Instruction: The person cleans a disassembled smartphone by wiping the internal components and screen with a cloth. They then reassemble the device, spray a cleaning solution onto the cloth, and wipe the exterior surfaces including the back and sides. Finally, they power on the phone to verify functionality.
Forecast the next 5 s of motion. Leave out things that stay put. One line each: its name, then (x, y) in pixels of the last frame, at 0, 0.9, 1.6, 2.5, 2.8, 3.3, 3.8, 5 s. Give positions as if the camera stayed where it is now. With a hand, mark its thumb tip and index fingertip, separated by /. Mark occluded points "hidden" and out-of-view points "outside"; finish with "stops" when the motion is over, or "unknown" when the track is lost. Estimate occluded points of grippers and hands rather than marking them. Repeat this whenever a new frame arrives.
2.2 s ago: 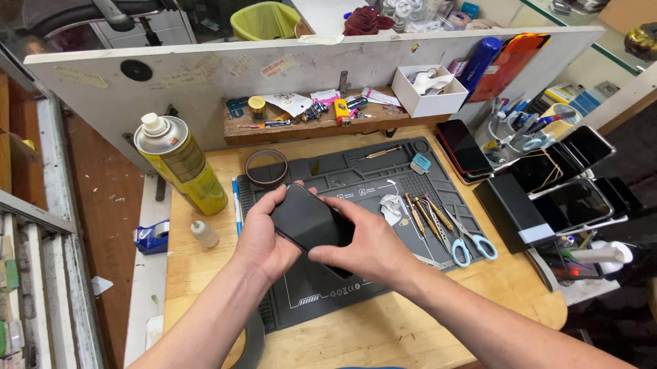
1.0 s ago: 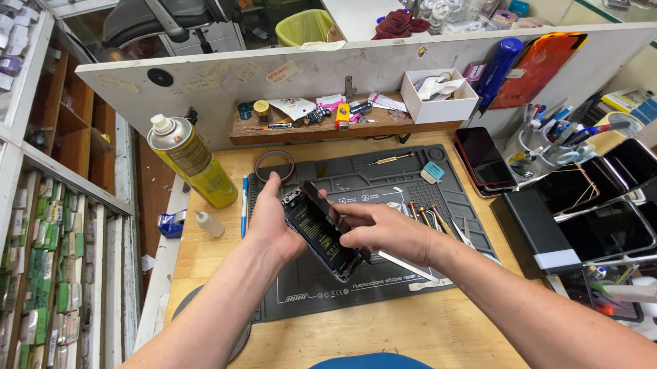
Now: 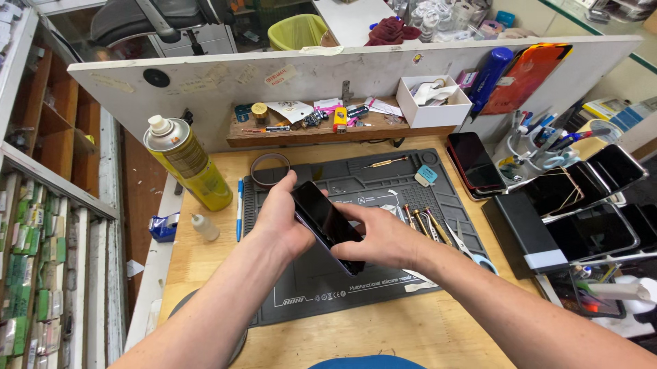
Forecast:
lavender smartphone: (326, 223) (339, 225) (337, 227) (339, 214) (338, 213) (337, 214) (335, 214) (344, 230)
left hand: (289, 171)/(316, 187) (314, 176)/(327, 183) (324, 194)/(330, 199) (314, 181)/(326, 182) (313, 181)/(325, 182) (318, 185)/(323, 184) (316, 186)/(320, 185) (340, 198)/(342, 203)
right hand: (338, 254)/(327, 213) (347, 262)/(335, 211) (358, 263)/(354, 202) (356, 207)/(350, 212) (354, 206)/(348, 211) (355, 203)/(349, 208) (354, 201)/(348, 204) (347, 193)/(341, 188)

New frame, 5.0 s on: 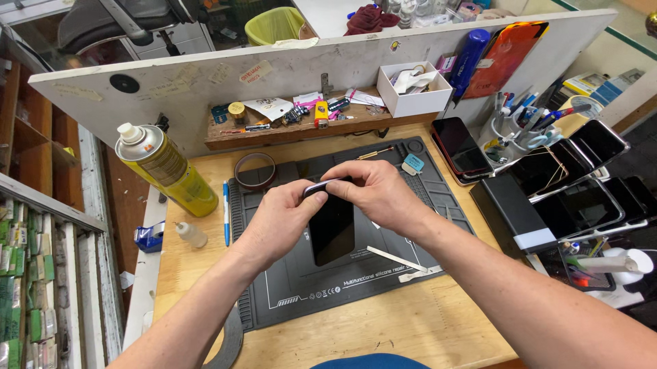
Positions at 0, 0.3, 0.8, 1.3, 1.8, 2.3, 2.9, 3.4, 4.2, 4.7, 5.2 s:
lavender smartphone: (331, 224) (322, 223) (319, 216) (319, 217) (337, 220) (324, 223) (311, 224) (320, 229) (316, 221) (325, 220) (329, 219)
left hand: (324, 193)/(327, 198) (313, 190)/(320, 194) (315, 196)/(321, 193) (316, 199)/(322, 194) (329, 212)/(331, 208) (322, 203)/(320, 207) (308, 210)/(310, 205) (314, 203)/(312, 184) (299, 178)/(311, 168) (304, 180)/(321, 177) (301, 177)/(319, 176)
right hand: (330, 187)/(325, 182) (328, 192)/(325, 187) (326, 195)/(327, 195) (327, 194)/(327, 195) (340, 202)/(337, 208) (330, 209)/(324, 209) (319, 205)/(317, 205) (304, 241)/(314, 178) (307, 231)/(304, 172) (326, 187)/(322, 169) (325, 177)/(321, 173)

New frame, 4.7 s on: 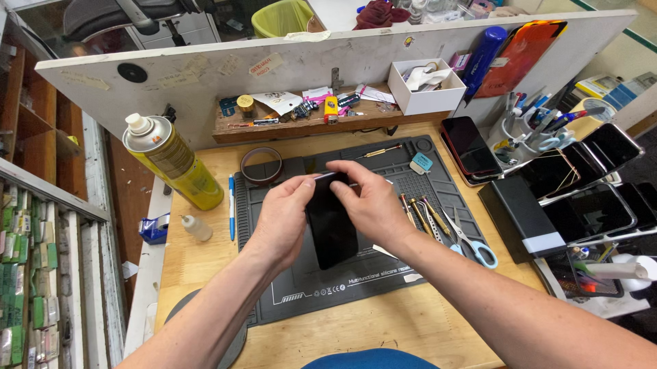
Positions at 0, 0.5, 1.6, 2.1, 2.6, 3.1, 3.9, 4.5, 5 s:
lavender smartphone: (332, 220) (336, 220) (329, 221) (342, 230) (335, 233) (327, 236) (313, 241) (317, 226) (326, 224)
left hand: (311, 179)/(329, 177) (309, 176)/(327, 176) (327, 198)/(333, 198) (335, 220)/(335, 220) (325, 230)/(321, 229) (318, 239)/(310, 239) (297, 243)/(294, 240) (295, 218)/(302, 219) (308, 205)/(314, 201)
right hand: (334, 187)/(330, 168) (333, 177)/(328, 173) (355, 183)/(346, 187) (340, 219)/(340, 214) (343, 227)/(343, 215) (339, 226)/(340, 222) (322, 231)/(325, 228) (324, 214)/(319, 209) (322, 197)/(315, 193)

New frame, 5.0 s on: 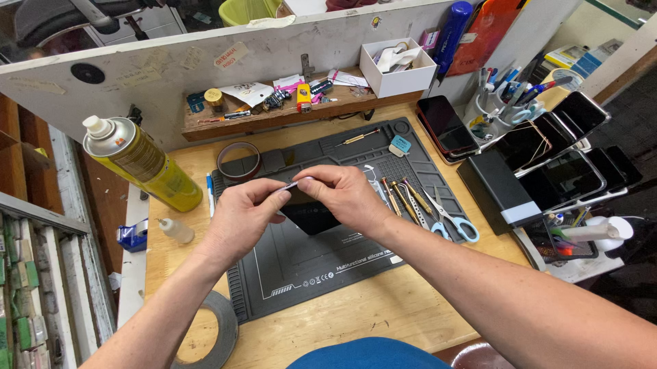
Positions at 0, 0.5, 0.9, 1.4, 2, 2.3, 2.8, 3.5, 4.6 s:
lavender smartphone: (308, 210) (303, 197) (297, 218) (308, 219) (317, 212) (307, 194) (289, 187) (272, 198) (294, 192)
left hand: (288, 193)/(294, 189) (271, 188)/(283, 184) (290, 216)/(291, 206) (289, 223)/(287, 215) (293, 212)/(298, 216) (289, 185)/(300, 186) (278, 181)/(283, 180) (268, 188)/(277, 189) (286, 179)/(300, 174)
right hand: (301, 184)/(294, 181) (312, 191)/(315, 196) (310, 216)/(317, 213) (323, 218)/(319, 206) (332, 178)/(327, 176) (322, 164)/(319, 178) (298, 194)/(300, 195) (276, 209)/(282, 184) (312, 195)/(307, 158)

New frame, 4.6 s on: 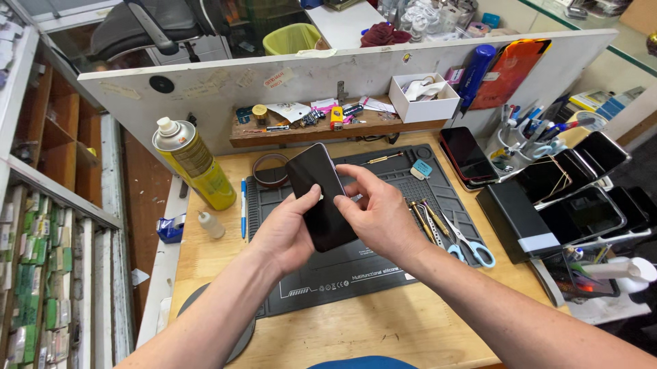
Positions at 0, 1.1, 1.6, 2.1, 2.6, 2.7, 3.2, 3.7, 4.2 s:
lavender smartphone: (321, 198) (317, 206) (301, 208) (299, 208) (304, 210) (302, 211) (287, 208) (294, 202) (296, 205)
small white cleaning cloth: (389, 205) (389, 205) (373, 204) (362, 200) (324, 183) (320, 189) (298, 181) (315, 177) (308, 176)
left hand: (315, 186)/(328, 183) (310, 183)/(321, 192) (288, 197)/(295, 189) (277, 196)/(284, 190) (281, 197)/(294, 195) (282, 197)/(298, 197) (278, 188)/(290, 201) (278, 198)/(273, 171) (291, 194)/(297, 184)
right hand: (338, 201)/(337, 169) (325, 207)/(326, 181) (376, 216)/(370, 194) (369, 188)/(366, 184) (327, 179)/(322, 181) (315, 187)/(311, 184) (296, 175)/(294, 174) (313, 174)/(311, 176) (308, 174)/(308, 177)

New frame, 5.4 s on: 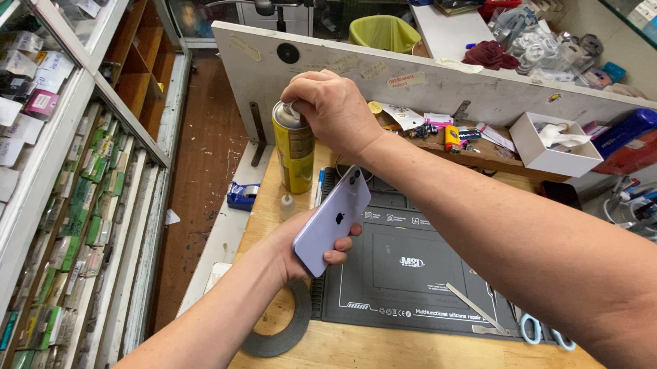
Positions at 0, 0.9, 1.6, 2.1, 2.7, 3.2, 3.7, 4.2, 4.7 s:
lavender smartphone: (333, 220) (346, 230) (401, 258) (405, 240) (419, 222) (387, 247) (382, 245) (408, 239) (410, 260)
small white cleaning cloth: (291, 106) (371, 180) (475, 221) (410, 259) (393, 267) (443, 211) (431, 217) (449, 198) (439, 215)
left hand: (337, 201)/(353, 212) (354, 207)/(364, 218) (418, 234)/(422, 250) (414, 230)/(414, 242) (405, 228)/(411, 241) (395, 227)/(403, 241) (406, 223)/(408, 227) (420, 211)/(423, 205) (430, 262)/(439, 239)
right hand: (292, 103)/(287, 100) (382, 181)/(375, 169) (456, 246)/(455, 232) (430, 270)/(437, 262) (412, 272)/(404, 258) (436, 222)/(430, 213) (435, 232)/(430, 221) (466, 210)/(457, 199) (442, 217)/(432, 207)

